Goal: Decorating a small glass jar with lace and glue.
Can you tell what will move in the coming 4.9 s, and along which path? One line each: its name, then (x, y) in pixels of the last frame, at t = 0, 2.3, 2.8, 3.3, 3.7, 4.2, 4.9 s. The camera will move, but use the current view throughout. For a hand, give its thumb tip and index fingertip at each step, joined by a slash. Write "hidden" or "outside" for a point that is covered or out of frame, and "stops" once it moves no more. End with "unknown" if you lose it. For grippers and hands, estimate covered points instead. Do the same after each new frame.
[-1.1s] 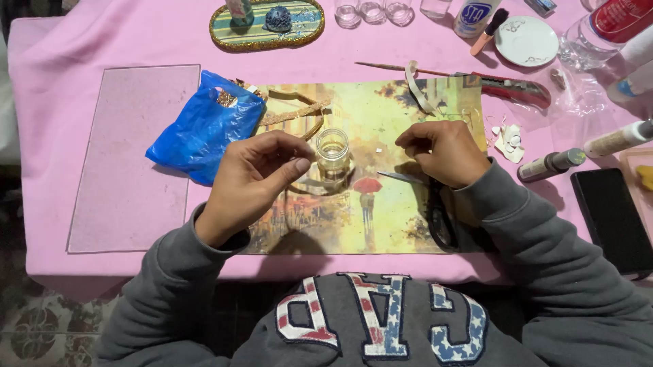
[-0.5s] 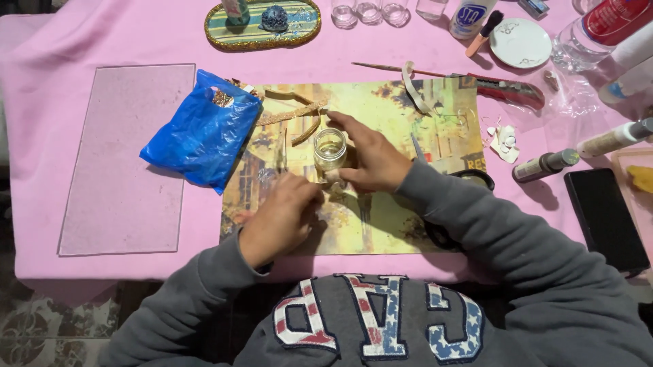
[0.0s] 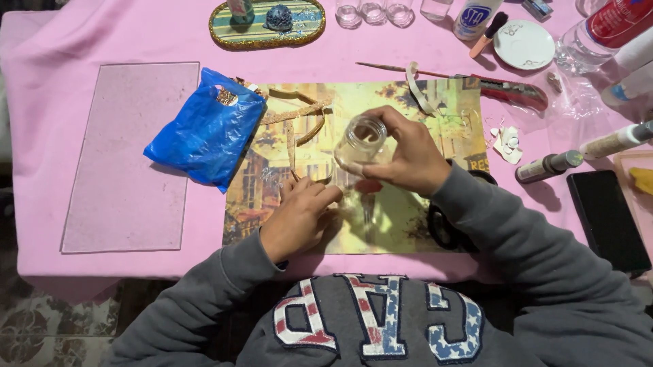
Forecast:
small clear glass jar: (360, 144) (332, 151) (346, 162) (359, 173) (369, 185) (355, 180) (358, 181)
translucent glue bottle with blue label: hidden hidden hidden hidden (524, 98) (516, 143) (509, 148)
gold lace ribbon strip: (292, 163) (277, 164) stops
left hand: (335, 219)/(339, 206) (336, 176)/(352, 140) (343, 186)/(362, 146) (371, 203)/(369, 175) (354, 181)/(376, 181) (349, 168)/(378, 191) (350, 188)/(378, 173)

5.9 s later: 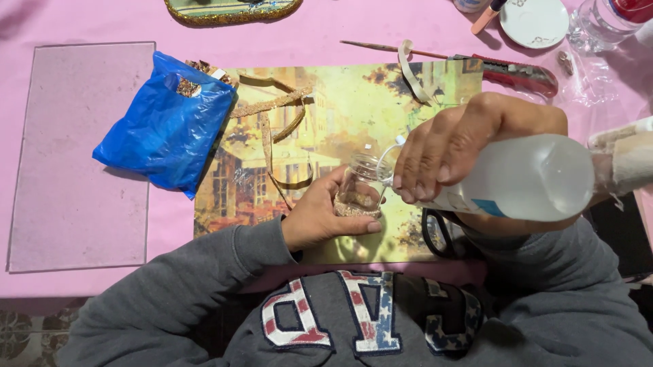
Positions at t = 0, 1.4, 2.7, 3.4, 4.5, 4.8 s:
small clear glass jar: (361, 190) (362, 203) (366, 205) stops
translucent glue bottle with blue label: (500, 178) (491, 201) (495, 196) (491, 200) (501, 201) (505, 203)
left hand: (377, 228)/(373, 186) (368, 228)/(382, 199) (370, 223)/(384, 209) (364, 224)/(384, 210) (357, 207)/(388, 203) (356, 212)/(379, 204)
right hand: (579, 175)/(450, 174) (498, 168)/(453, 186) (506, 205)/(448, 192) (537, 209)/(441, 190) (541, 189)/(451, 187) (517, 172)/(454, 191)

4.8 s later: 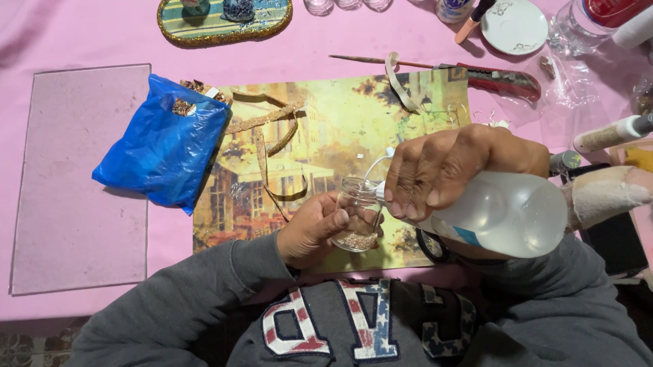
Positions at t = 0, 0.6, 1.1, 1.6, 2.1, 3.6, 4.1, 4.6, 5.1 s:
left hand: (347, 219)/(370, 209) (348, 221)/(374, 209) (346, 206)/(376, 217) (347, 224)/(374, 204) (343, 209)/(374, 215) (346, 222)/(380, 212) (343, 219)/(381, 214) (345, 221)/(379, 219) (337, 225)/(375, 221)
right hand: (491, 181)/(435, 199) (463, 202)/(432, 204) (473, 181)/(440, 199) (491, 218)/(432, 203) (466, 197)/(435, 204) (478, 210)/(433, 204) (481, 211)/(435, 208) (451, 203)/(438, 208) (456, 211)/(435, 206)

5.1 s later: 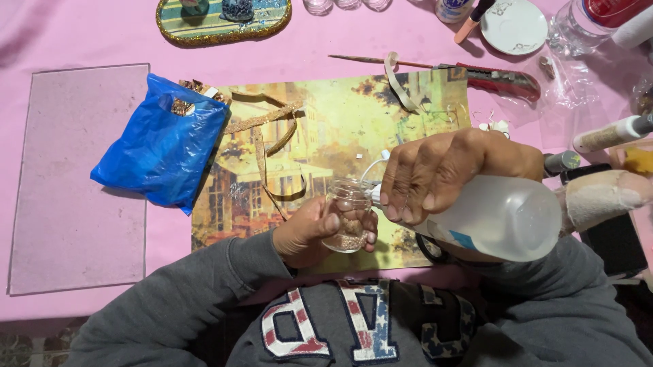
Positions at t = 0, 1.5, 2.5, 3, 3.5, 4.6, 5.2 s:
translucent glue bottle with blue label: (477, 214) (472, 211) (469, 208) (475, 209) (471, 210) (471, 207) (465, 208)
left hand: (335, 225)/(374, 220) (334, 202)/(376, 212) (337, 210)/(373, 211) (336, 216)/(372, 215) (342, 209)/(376, 220) (342, 209)/(376, 205) (347, 205)/(378, 209)
right hand: (455, 211)/(433, 206) (486, 195)/(428, 198) (489, 186)/(426, 199) (506, 197)/(431, 199) (492, 191)/(429, 199) (507, 200)/(428, 194) (499, 192)/(424, 195)

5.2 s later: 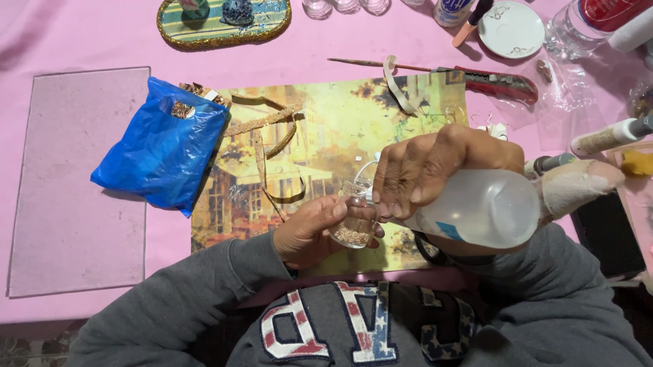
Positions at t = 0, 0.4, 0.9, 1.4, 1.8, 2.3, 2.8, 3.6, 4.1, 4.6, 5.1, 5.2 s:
small clear glass jar: (355, 215) (353, 210) (353, 202) (356, 198) (351, 200) (352, 200) (351, 200) (352, 200) (352, 199) (347, 201) stops
translucent glue bottle with blue label: (460, 206) (457, 201) (457, 184) (462, 176) (459, 174) (458, 175) (455, 175) (452, 172) (459, 171) (461, 178) (454, 180) (454, 179)
left hand: (346, 207)/(378, 211) (345, 210)/(377, 204) (340, 193)/(366, 199) (342, 191)/(371, 189) (338, 191)/(368, 194) (339, 194)/(371, 190) (341, 197)/(370, 192) (343, 197)/(369, 188) (337, 199)/(366, 194) (336, 207)/(371, 196) stops
right hand: (492, 190)/(420, 194) (479, 184)/(418, 189) (524, 169)/(422, 171) (573, 158)/(420, 166) (481, 154)/(425, 161) (489, 159)/(423, 163) (541, 158)/(422, 163) (586, 147)/(419, 160) (552, 145)/(422, 159) (537, 165)/(426, 167) (496, 161)/(419, 165) (490, 160)/(419, 166)

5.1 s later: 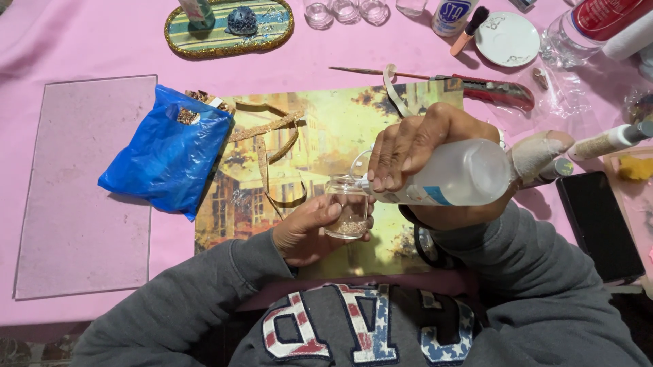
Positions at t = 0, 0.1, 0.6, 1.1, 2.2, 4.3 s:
small clear glass jar: (346, 208) (345, 207) (345, 209) (347, 207) (342, 208) (331, 199)
translucent glue bottle with blue label: (442, 177) (442, 176) (438, 179) (437, 175) (534, 59) hidden
left hand: (340, 210)/(368, 203) (336, 209)/(369, 202) (344, 213)/(364, 205) (341, 214)/(375, 204) (338, 220)/(369, 204) (353, 233)/(354, 188)
right hand: (479, 158)/(410, 165) (474, 157)/(410, 165) (483, 162)/(409, 168) (477, 161)/(405, 164) (557, 52)/(562, 51) (498, 209)/(492, 155)

